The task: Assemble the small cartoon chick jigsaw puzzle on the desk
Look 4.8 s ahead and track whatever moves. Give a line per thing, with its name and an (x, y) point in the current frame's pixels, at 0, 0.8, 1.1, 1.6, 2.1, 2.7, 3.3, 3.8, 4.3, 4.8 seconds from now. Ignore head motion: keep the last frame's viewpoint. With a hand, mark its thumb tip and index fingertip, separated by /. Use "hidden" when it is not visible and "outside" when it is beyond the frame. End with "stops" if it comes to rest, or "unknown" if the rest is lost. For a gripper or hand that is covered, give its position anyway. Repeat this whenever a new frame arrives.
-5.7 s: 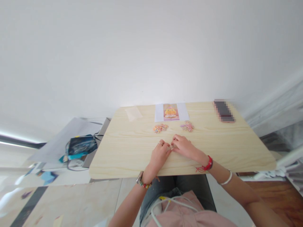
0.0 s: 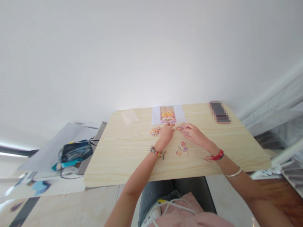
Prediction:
left hand: (173, 130)/(174, 125) (180, 142)/(180, 140) (177, 133)/(178, 131) (174, 134)/(175, 129) (178, 148)/(180, 145) (179, 142)/(178, 135) (175, 136)/(175, 136) (173, 131)/(172, 131) (170, 143)/(171, 139) (175, 148)/(176, 146)
right hand: (184, 134)/(182, 134) (183, 142)/(182, 142) (180, 133)/(179, 132) (180, 129)/(181, 130) (185, 145)/(184, 146) (182, 139)/(181, 139) (180, 135)/(177, 136) (177, 131)/(177, 131) (182, 137)/(179, 136) (181, 148)/(180, 149)

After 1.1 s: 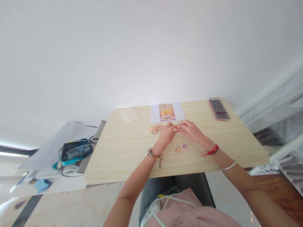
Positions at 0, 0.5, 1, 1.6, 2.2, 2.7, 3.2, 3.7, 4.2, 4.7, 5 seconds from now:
left hand: (177, 131)/(177, 129) (174, 131)/(174, 127) (178, 145)/(179, 143) (179, 139)/(178, 133) (174, 134)/(174, 134) (173, 128)/(172, 129) (170, 141)/(170, 137) (175, 145)/(176, 144) (175, 138)/(175, 139) (166, 133)/(167, 131) (161, 129)/(162, 129)
right hand: (180, 131)/(178, 130) (180, 127)/(180, 128) (185, 143)/(183, 143) (182, 137)/(181, 137) (179, 133)/(177, 134) (176, 129)/(176, 129) (181, 134)/(178, 133) (181, 146)/(180, 146) (181, 137)/(179, 136) (171, 132)/(169, 131) (166, 129)/(165, 129)

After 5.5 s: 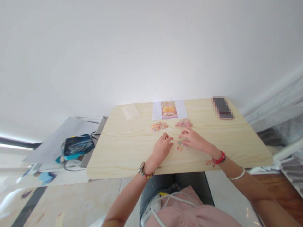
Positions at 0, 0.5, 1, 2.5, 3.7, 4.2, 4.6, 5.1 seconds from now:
green puzzle piece: (179, 143) (178, 141) (176, 136) hidden hidden hidden hidden hidden
left hand: (172, 145)/(173, 140) (175, 143)/(176, 140) (174, 139)/(174, 137) (176, 143)/(178, 141) (165, 129)/(165, 128) (164, 134)/(164, 131) (181, 143)/(183, 141) (183, 142)/(182, 140)
right hand: (182, 141)/(179, 140) (180, 144)/(179, 141) (178, 139)/(177, 138) (181, 141)/(182, 143) (169, 130)/(169, 129) (170, 126)/(167, 124) (188, 143)/(187, 142) (186, 144)/(185, 142)

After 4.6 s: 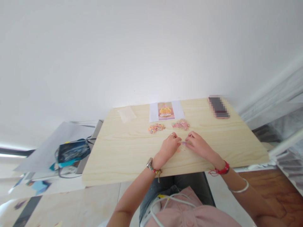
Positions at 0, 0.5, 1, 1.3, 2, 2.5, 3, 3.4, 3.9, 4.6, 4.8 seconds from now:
purple puzzle piece: (184, 143) (182, 141) (177, 133) (179, 125) hidden hidden hidden hidden hidden hidden hidden
yellow-orange puzzle piece: hidden hidden (183, 149) (183, 149) (181, 149) (182, 144) (183, 144) (172, 134) (160, 126) hidden hidden
left hand: (179, 144)/(181, 141) (181, 142)/(180, 140) (176, 135)/(175, 133) (178, 129)/(177, 127) (179, 151)/(179, 148) (181, 148)/(181, 146) (182, 147)/(181, 145) (171, 137)/(170, 134) (158, 131)/(158, 130) (175, 150)/(177, 150) (176, 148)/(177, 147)
right hand: (186, 144)/(185, 143) (184, 144)/(183, 142) (179, 135)/(177, 134) (181, 129)/(179, 127) (184, 150)/(183, 149) (184, 142)/(182, 144) (185, 147)/(184, 146) (173, 135)/(173, 134) (162, 128)/(163, 128) (180, 151)/(180, 151) (181, 148)/(181, 147)

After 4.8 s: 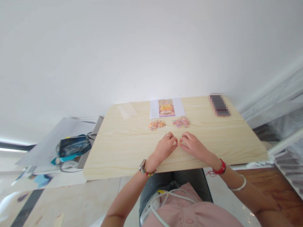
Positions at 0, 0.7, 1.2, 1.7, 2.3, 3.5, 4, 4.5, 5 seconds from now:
pink puzzle piece: (178, 143) (174, 125) hidden hidden hidden hidden hidden hidden hidden
orange puzzle piece: hidden hidden (176, 147) (175, 143) (164, 132) hidden hidden hidden hidden
left hand: (176, 145)/(177, 144) (174, 133)/(174, 129) (174, 148)/(175, 146) (173, 145)/(174, 143) (161, 134)/(162, 132) (172, 129)/(172, 126) (174, 125)/(175, 125) (174, 125)/(174, 126) (178, 126)/(180, 123)
right hand: (181, 145)/(181, 144) (183, 127)/(181, 126) (179, 148)/(178, 149) (178, 146)/(177, 146) (165, 132)/(166, 133) (185, 122)/(183, 123) (184, 122)/(182, 120) (184, 127)/(181, 123) (190, 124)/(188, 122)

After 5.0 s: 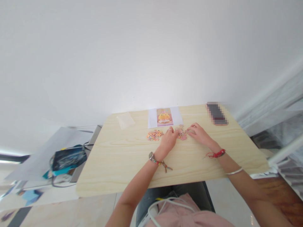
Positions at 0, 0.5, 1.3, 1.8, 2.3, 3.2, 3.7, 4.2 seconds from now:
pinkish-tan puzzle piece: hidden (170, 138) (170, 151) stops
pinkish-tan puzzle piece: hidden hidden (183, 125) (185, 125) (172, 150) stops
left hand: (176, 135)/(178, 132) (174, 145)/(175, 136) (169, 151)/(168, 150) (169, 151)/(170, 151) (167, 152)/(168, 150) (168, 155)/(169, 154) (169, 149)/(170, 148) (170, 143)/(176, 135)
right hand: (189, 133)/(186, 131) (186, 137)/(184, 138) (185, 126)/(183, 125) (187, 125)/(187, 125) (175, 150)/(175, 151) (174, 151)/(174, 151) (181, 135)/(180, 133) (181, 140)/(179, 135)

